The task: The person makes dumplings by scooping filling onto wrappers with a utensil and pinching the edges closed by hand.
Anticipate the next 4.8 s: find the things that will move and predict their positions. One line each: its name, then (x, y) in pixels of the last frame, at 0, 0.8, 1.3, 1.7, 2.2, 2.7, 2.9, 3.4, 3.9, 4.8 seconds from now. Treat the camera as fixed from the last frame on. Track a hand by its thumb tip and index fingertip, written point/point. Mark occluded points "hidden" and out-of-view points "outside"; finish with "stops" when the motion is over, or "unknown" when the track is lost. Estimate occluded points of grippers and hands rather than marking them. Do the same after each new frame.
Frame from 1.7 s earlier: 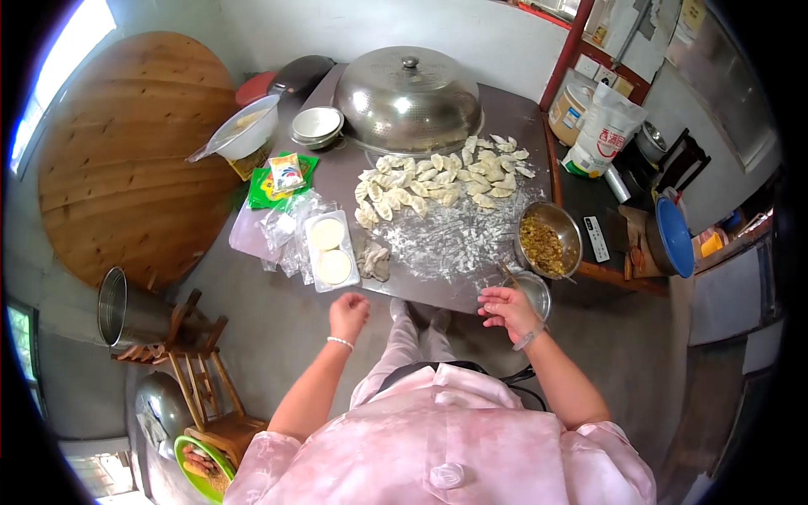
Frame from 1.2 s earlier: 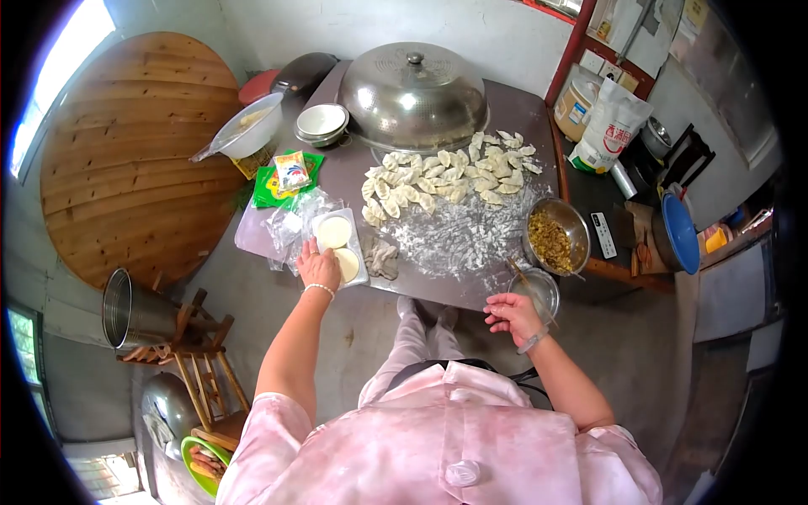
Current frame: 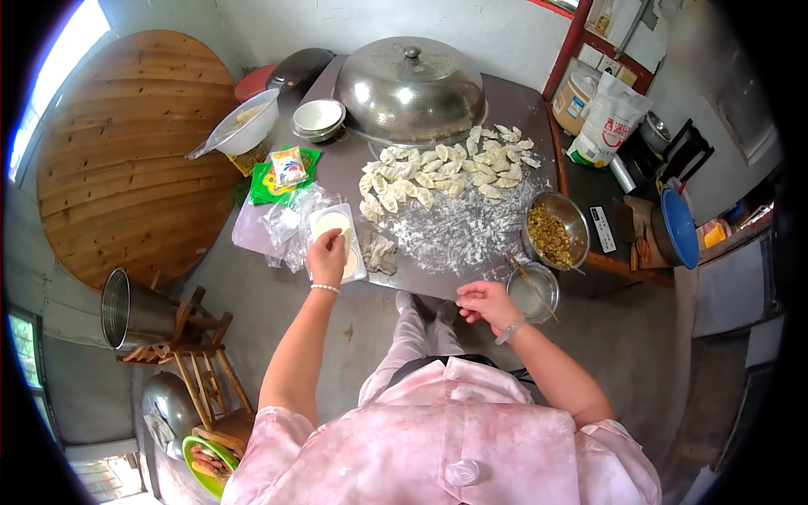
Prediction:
round dumpling wrapper: (333, 250) (436, 272) (443, 286) (440, 284) (441, 293) (449, 298) (446, 298) (467, 297) (462, 299) (465, 307)
round dumpling wrapper: hidden (434, 271) (439, 284) (435, 280) (409, 284) (339, 261) stops
crumpled grey cloth: (380, 252) (380, 252) (380, 252) (380, 252) (380, 252) (380, 252) (380, 252) (394, 270) (406, 274) (406, 274)
left hand: (340, 237)/(339, 233) (432, 280)/(436, 272) (440, 284)/(437, 282) (442, 288)/(434, 286) (402, 283)/(405, 275) (315, 275)/(311, 267) (370, 292)/(367, 272) (408, 287)/(405, 278) (349, 282)/(333, 282) (396, 311)/(388, 304)
right hand: (461, 302)/(459, 293) (441, 290)/(435, 270) (454, 284)/(440, 279) (446, 292)/(440, 290) (450, 287)/(448, 285) (459, 290)/(457, 289) (456, 289)/(453, 288) (478, 289)/(476, 288) (474, 290)/(472, 288) (484, 292)/(481, 290)

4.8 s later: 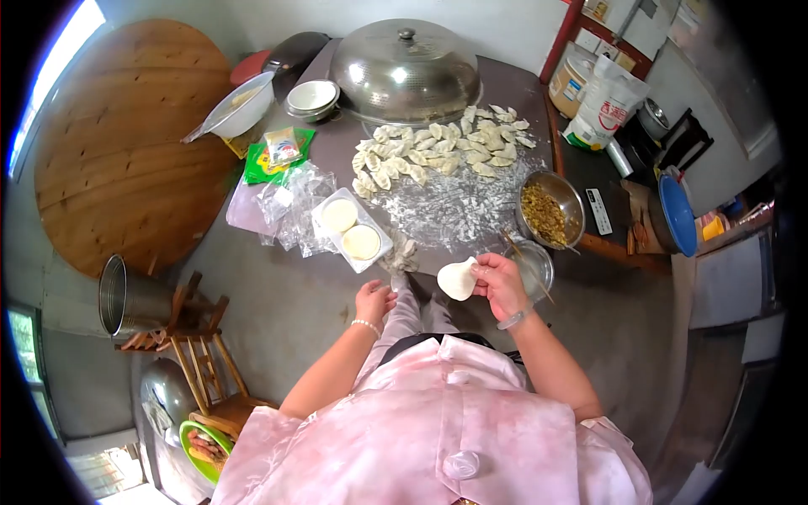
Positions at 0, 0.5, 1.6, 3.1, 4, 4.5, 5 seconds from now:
round dumpling wrapper: (456, 280) (446, 268) (414, 292) (426, 289) (437, 287) (449, 266) (476, 238)
metal spoon: (568, 246) (568, 246) (568, 246) (545, 231) (559, 237) (568, 228) (510, 248)
left hand: (388, 287)/(380, 281) (403, 248)/(441, 247) (396, 266)/(424, 265) (414, 266)/(434, 262) (419, 258)/(447, 259) (428, 238)/(459, 239) (448, 212)/(482, 210)
right hand: (475, 266)/(472, 263) (454, 288)/(452, 276) (592, 242)/(599, 240) (541, 229)/(542, 233) (567, 242)/(564, 244) (579, 240)/(574, 239) (530, 263)/(525, 261)

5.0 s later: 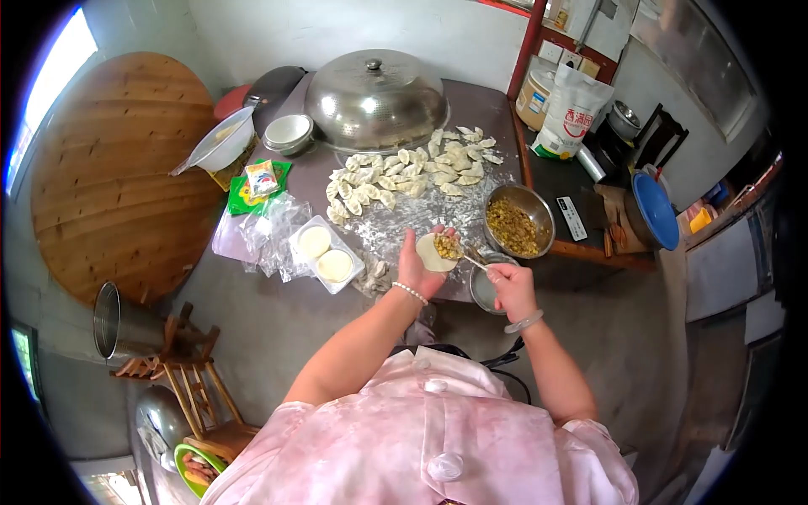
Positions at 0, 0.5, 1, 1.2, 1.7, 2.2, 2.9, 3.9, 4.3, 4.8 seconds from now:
round dumpling wrapper: (437, 252) (433, 259) (427, 267) (421, 277) (420, 287) (431, 298) (417, 297) (429, 292) (430, 295) (430, 300)
metal spoon: (467, 258) (452, 265) (526, 243) (530, 245) (529, 244) (526, 255) stops
flat wooden stick: (498, 276) (498, 276) (498, 276) (498, 276) (498, 276) (498, 276) (499, 274) (480, 293) (467, 286) (459, 277)
left hand: (409, 230)/(442, 226) (407, 237)/(438, 232) (403, 243)/(436, 240) (397, 252)/(432, 250) (394, 259)/(431, 259) (405, 265)/(445, 267) (394, 267)/(432, 269) (400, 263)/(443, 262) (400, 262)/(447, 267) (402, 262)/(448, 274)
right hand: (490, 271)/(486, 270) (480, 292)/(476, 280) (537, 257)/(533, 256) (542, 250)/(536, 249) (532, 248)/(540, 243) (466, 315)/(462, 308) (515, 290)/(510, 281) (511, 312)/(498, 299) (509, 310)/(492, 297) (509, 297)/(487, 285)

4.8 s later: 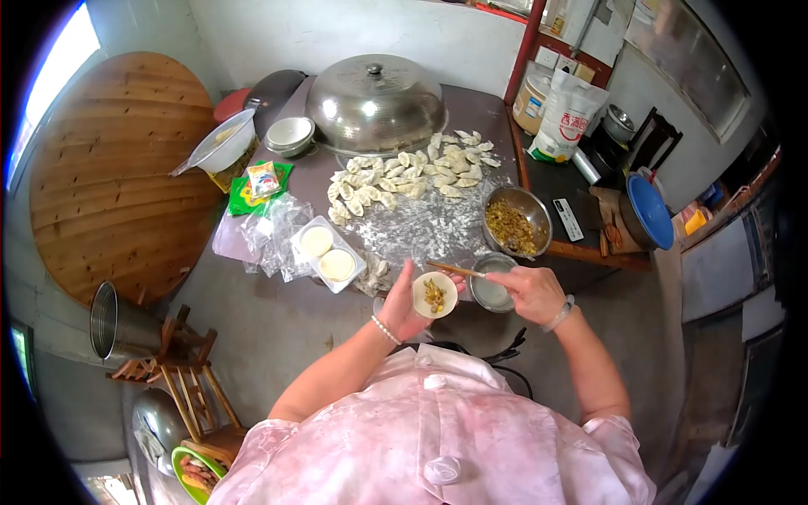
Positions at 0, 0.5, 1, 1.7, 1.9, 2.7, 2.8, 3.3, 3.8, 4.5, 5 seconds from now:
round dumpling wrapper: (434, 295) (417, 274) (418, 272) (414, 278) (417, 276) (421, 269) (422, 272) (428, 281) (418, 287) (424, 285) (433, 289)
flat wooden stick: (463, 271) (439, 280) (434, 290) (513, 286) (517, 290) (469, 299) (469, 296) (435, 282) (506, 264) (502, 270) (502, 270)
left hand: (407, 258)/(452, 270) (381, 253)/(426, 246) (381, 250)/(427, 243) (377, 253)/(423, 246) (379, 249)/(425, 244) (383, 244)/(429, 236) (385, 244)/(431, 239) (392, 250)/(442, 252) (386, 256)/(432, 256) (391, 256)/(436, 254) (400, 256)/(449, 257)
right hand: (512, 290)/(490, 279) (499, 305)/(478, 291) (486, 314)/(468, 301) (535, 304)/(525, 295) (535, 304)/(526, 299) (509, 321)/(493, 309) (510, 318)/(495, 305) (486, 306)/(472, 295) (517, 284)/(514, 278) (517, 282)/(517, 272) (475, 301)/(468, 294)

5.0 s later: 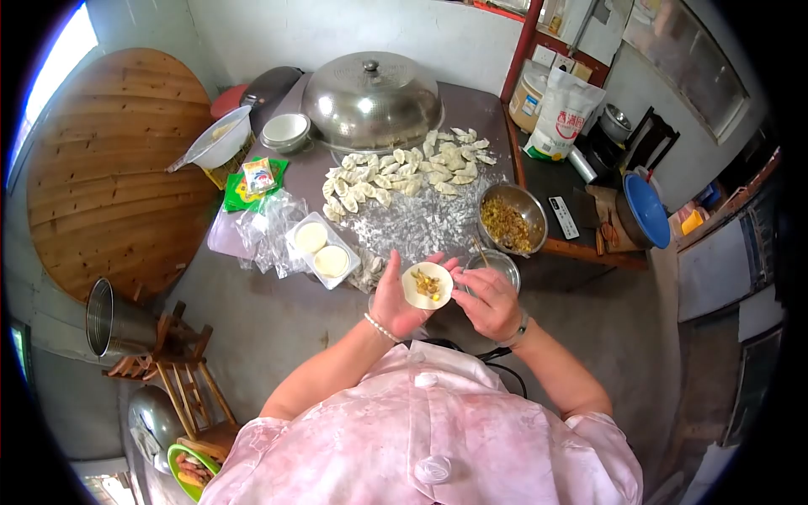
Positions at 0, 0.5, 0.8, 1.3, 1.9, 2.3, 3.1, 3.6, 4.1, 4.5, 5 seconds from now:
round dumpling wrapper: (427, 285) (420, 287) (417, 286) (418, 286) (415, 286) (422, 279) (429, 254) (431, 256) (429, 262) (440, 269) (441, 277)
metal spoon: (520, 250) (520, 250) (521, 248) (524, 248) (505, 238) (527, 230) (467, 260) (477, 244) (516, 235) (528, 242) (528, 242)
left hand: (394, 251)/(443, 253) (391, 252)/(437, 255) (390, 254)/(433, 256) (393, 254)/(432, 258) (390, 254)/(428, 258) (396, 249)/(435, 252) (402, 229)/(435, 229) (409, 230)/(440, 230) (404, 232)/(442, 234) (415, 236)/(455, 239) (419, 243)/(461, 247)
right hand: (468, 298)/(461, 290) (493, 271)/(490, 263) (524, 253)/(535, 242) (525, 251)/(532, 258) (510, 241)/(508, 246) (536, 242)/(535, 243) (488, 279)/(492, 282) (503, 264)/(499, 268) (518, 245)/(522, 233) (469, 297)/(463, 291) (461, 296)/(461, 289)

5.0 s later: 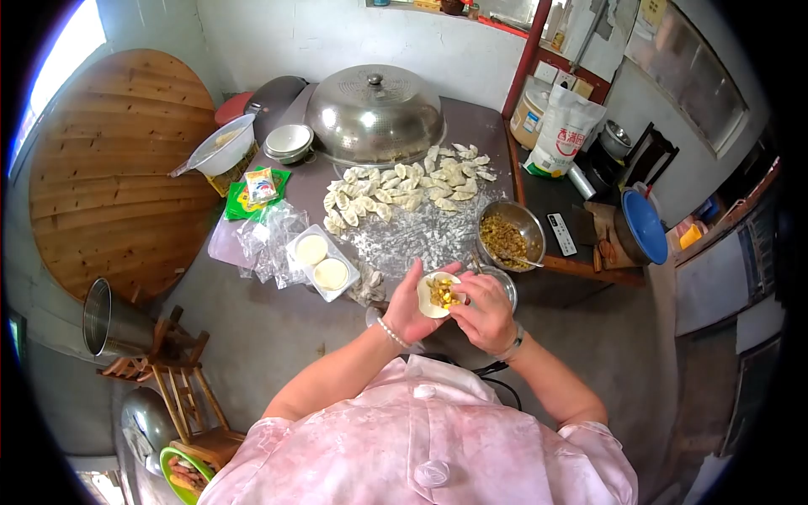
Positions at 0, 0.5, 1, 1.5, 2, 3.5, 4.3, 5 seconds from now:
round dumpling wrapper: (439, 294) (439, 295) (440, 293) (444, 297) (447, 299) (445, 296) (448, 303) (459, 293)
left hand: (418, 260)/(459, 265) (418, 264)/(459, 270) (425, 270)/(466, 266) (431, 276)/(473, 271) (437, 283)/(477, 269) (438, 275)/(466, 265) (443, 278)/(476, 271) (461, 309)/(465, 275)
right hand: (459, 313)/(458, 306) (457, 301)/(458, 298) (464, 290)/(466, 284) (465, 288)/(467, 286) (466, 291)/(472, 283) (464, 296)/(469, 292) (468, 292)/(474, 291) (478, 287)/(482, 283)

